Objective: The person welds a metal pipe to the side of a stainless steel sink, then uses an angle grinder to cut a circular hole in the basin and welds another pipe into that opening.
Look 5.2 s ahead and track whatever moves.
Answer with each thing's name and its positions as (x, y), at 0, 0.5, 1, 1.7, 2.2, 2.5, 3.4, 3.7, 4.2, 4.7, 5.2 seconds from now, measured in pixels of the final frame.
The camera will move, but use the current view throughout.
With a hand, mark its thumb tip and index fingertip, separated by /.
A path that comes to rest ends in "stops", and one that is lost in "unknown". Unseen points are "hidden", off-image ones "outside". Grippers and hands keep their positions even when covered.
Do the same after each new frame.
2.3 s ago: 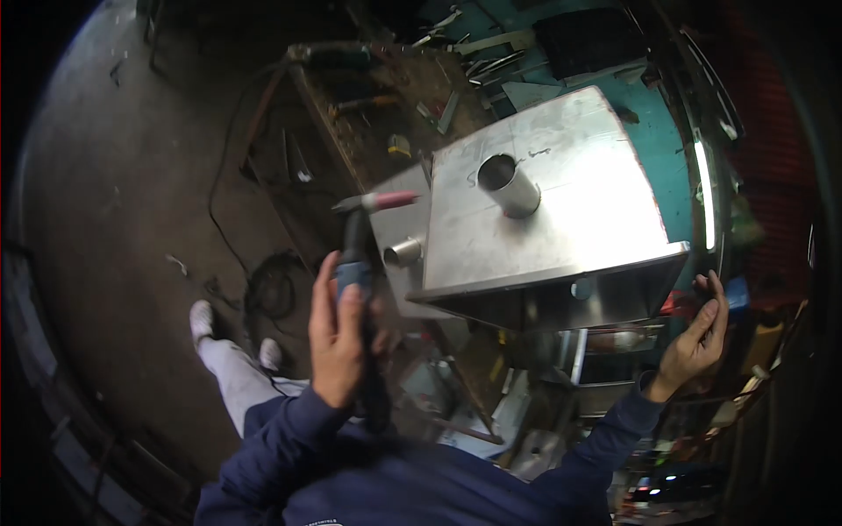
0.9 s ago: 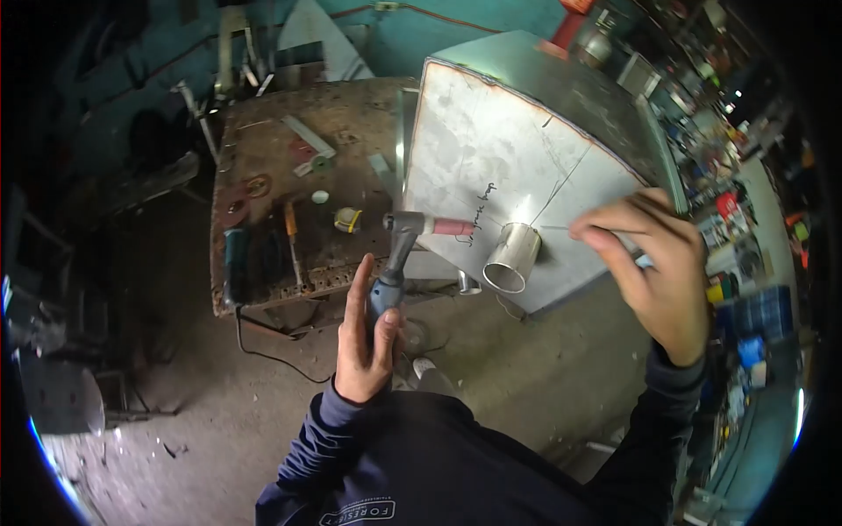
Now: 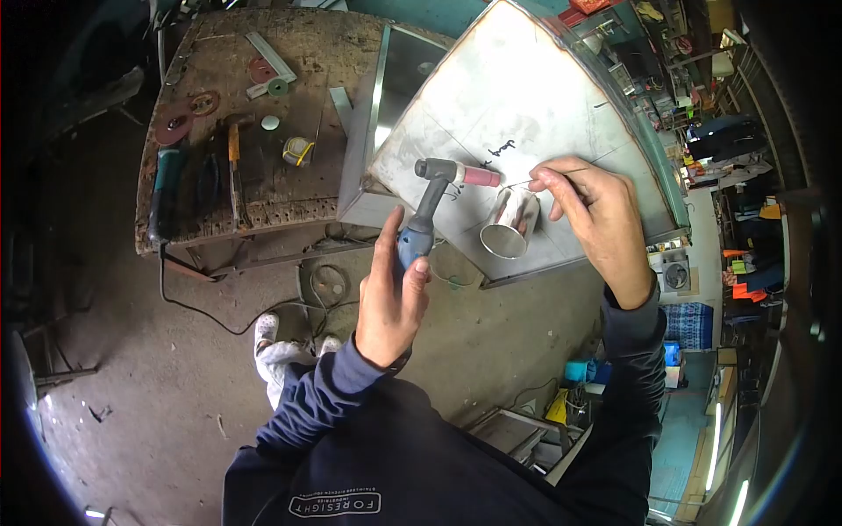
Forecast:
TIG welding torch with pink nozzle: (416, 237) (421, 238) (422, 238) (421, 238) (421, 240) (420, 238) (411, 237) (394, 229) (289, 212) (363, 372) (456, 487)
thin metal filler rod: (550, 176) (550, 175) (551, 175) (550, 175) (551, 175) (552, 176) (582, 186) (651, 238) (703, 273) hidden hidden
left hand: (420, 255)/(394, 208) (423, 256)/(399, 209) (424, 258)/(397, 209) (423, 257)/(396, 207) (425, 262)/(397, 211) (425, 260)/(382, 206) (412, 257)/(363, 203) (398, 248)/(353, 195) (298, 221)/(271, 178) (345, 359)/(334, 332) (459, 468)/(439, 469)
right hand: (545, 173)/(540, 167) (548, 171)/(542, 165) (547, 170)/(542, 162) (547, 170)/(542, 162) (549, 171)/(544, 163) (548, 171)/(544, 166) (591, 179)/(578, 177) (671, 238)/(643, 230) (722, 277)/(707, 253) (665, 200)/(662, 190) (613, 168)/(608, 156)

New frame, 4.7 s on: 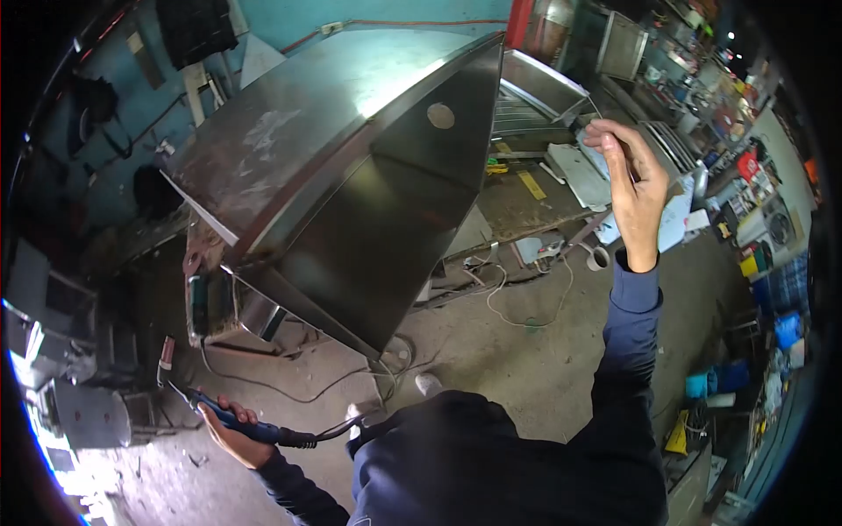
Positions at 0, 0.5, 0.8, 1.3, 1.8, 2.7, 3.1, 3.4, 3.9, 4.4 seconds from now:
TIG welding torch with pink nozzle: (224, 416) outside outside outside outside outside (195, 504) (215, 477) (248, 409) (243, 391)
thin metal filler rod: hidden hidden hidden hidden (417, 224) (401, 272) (391, 304) (336, 357) (307, 321) (305, 316)
left hand: (198, 401)/(206, 388) (287, 512)/(278, 506) outside (380, 522)/(366, 525) (369, 511)/(345, 511) outside (208, 505)/(138, 502) (238, 479)/(155, 479) (257, 414)/(216, 391) (256, 395)/(215, 373)
right hand: (606, 134)/(596, 121) (532, 137)/(524, 125) (527, 163)/(516, 145) (536, 151)/(526, 136) (443, 260)/(416, 233) (308, 348)/(295, 302) (389, 334)/(378, 314) (342, 372)/(338, 361) (314, 331)/(308, 323) (310, 325)/(307, 318)

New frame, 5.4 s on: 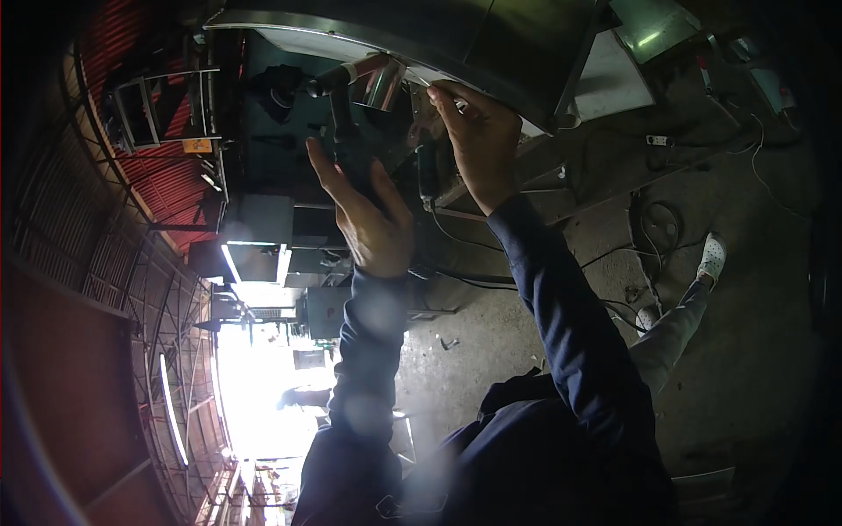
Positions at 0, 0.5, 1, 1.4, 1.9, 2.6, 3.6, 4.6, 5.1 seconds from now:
TIG welding torch with pink nozzle: (353, 155) (350, 157) (350, 155) (353, 158) (351, 159) (334, 236) (464, 301) outside outside
thin metal filler rod: (424, 82) (420, 83) (420, 82) (421, 82) (421, 83) (483, 154) (714, 152) outside outside
left hand: (378, 163)/(305, 137) (373, 167)/(290, 149) (377, 166)/(296, 144) (379, 167)/(309, 142) (380, 167)/(295, 153) (358, 224)/(290, 237) (479, 314)/(430, 293) outside outside
right hand: (434, 92)/(433, 83) (427, 89)/(430, 80) (430, 91)/(430, 85) (431, 93)/(435, 86) (432, 91)/(430, 83) (499, 167)/(498, 147) (724, 163)/(716, 150) unknown

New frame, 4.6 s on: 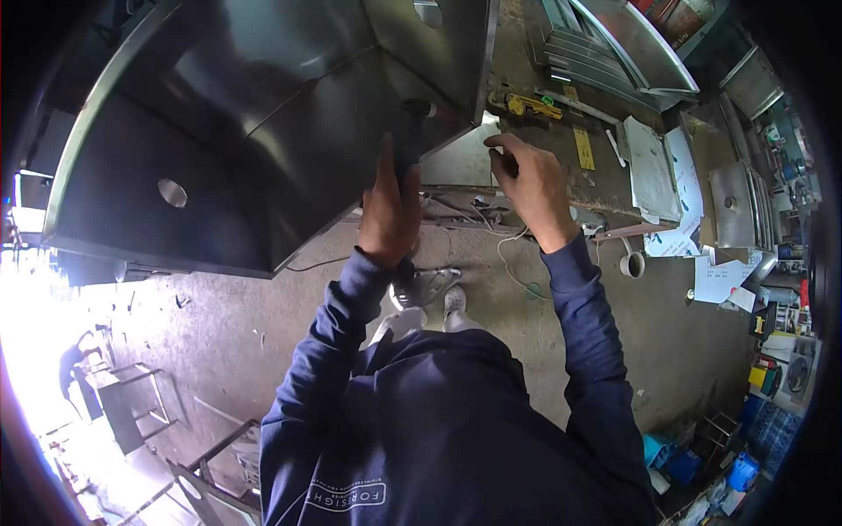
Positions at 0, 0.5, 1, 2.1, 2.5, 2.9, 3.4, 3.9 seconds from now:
left hand: (410, 168)/(386, 132) (413, 169)/(386, 131) (417, 171)/(390, 130) (421, 173)/(386, 133) (418, 173)/(387, 129) (421, 171)/(386, 131) (401, 194)/(398, 167) (418, 173)/(386, 131)

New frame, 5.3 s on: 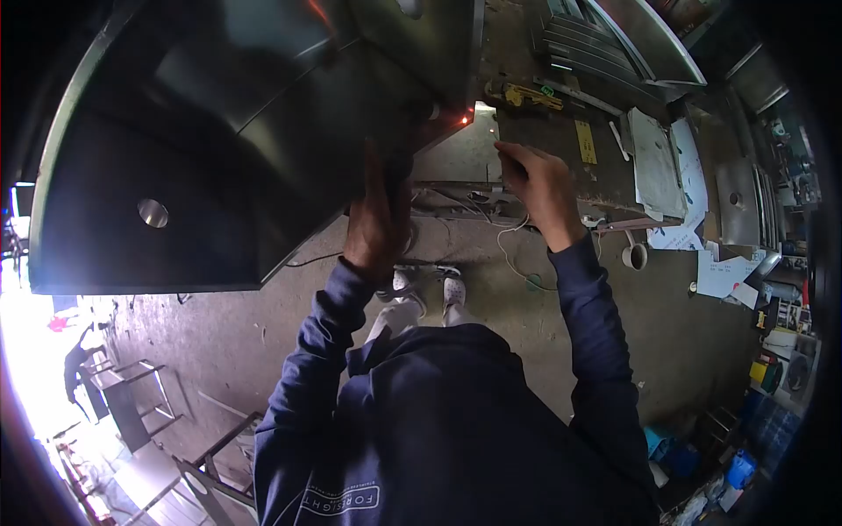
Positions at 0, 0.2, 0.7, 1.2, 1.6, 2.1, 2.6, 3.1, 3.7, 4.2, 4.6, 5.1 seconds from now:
TIG welding torch with pink nozzle: (399, 158) (400, 159) (289, 363) (54, 419) hidden hidden hidden hidden (109, 261) (155, 230) (148, 260) (214, 316)
thin metal filler rod: (497, 142) (518, 159) hidden hidden hidden hidden hidden hidden hidden hidden hidden (315, 179)
stainless steel sink basin with pipe: (257, 134) (257, 134) (257, 134) (257, 134) (292, 69) (282, 109) (327, 103) (286, 65) (109, 157) (209, 146) (205, 134) (257, 103)
left hand: (406, 179)/(367, 136) (400, 192)/(367, 149) (316, 338)/(306, 340) unknown
right hand: (505, 156)/(501, 142) (523, 172)/(523, 158) (583, 205)/(579, 204) (592, 24)/(565, 14) (521, 13)/outside (499, 60)/(503, 33) (598, 87)/(560, 65) unknown

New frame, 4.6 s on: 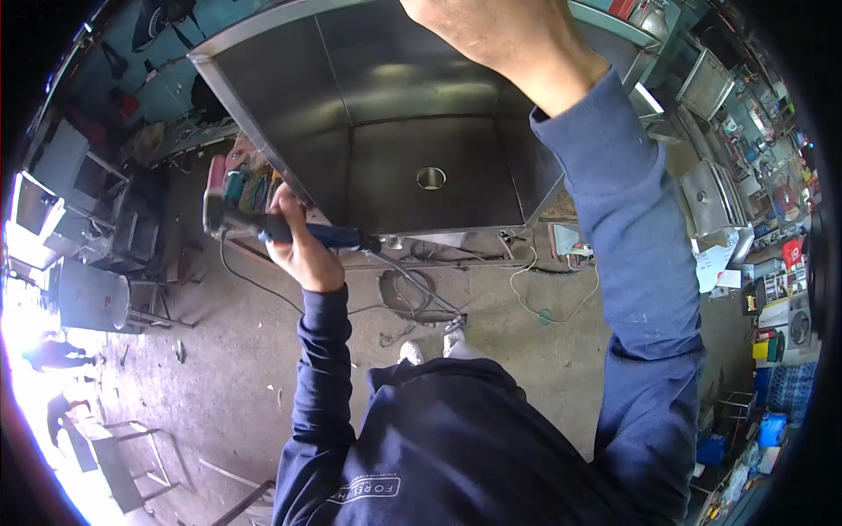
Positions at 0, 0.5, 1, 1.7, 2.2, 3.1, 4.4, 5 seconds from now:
TIG welding torch with pink nozzle: (276, 227) (342, 303) (374, 262) (365, 222) (389, 212) (372, 255) (385, 195) (391, 195)
thin metal filler rod: hidden (443, 186) (436, 192) (596, 219) (547, 208) (464, 193) (457, 183) (464, 175)
left hand: (283, 194)/(287, 187) (360, 297)/(334, 286) (376, 276)/(356, 239) (365, 230)/(334, 189) (388, 246)/(368, 207) (375, 281)/(347, 239) (389, 207)/(376, 172) (395, 207)/(381, 168)
right hand: outside (448, 188)/(448, 179) (444, 192)/(444, 184) (596, 230)/(570, 221) (502, 221)/(489, 212) (472, 201)/(471, 200) (459, 189)/(463, 181) (476, 175)/(475, 171)

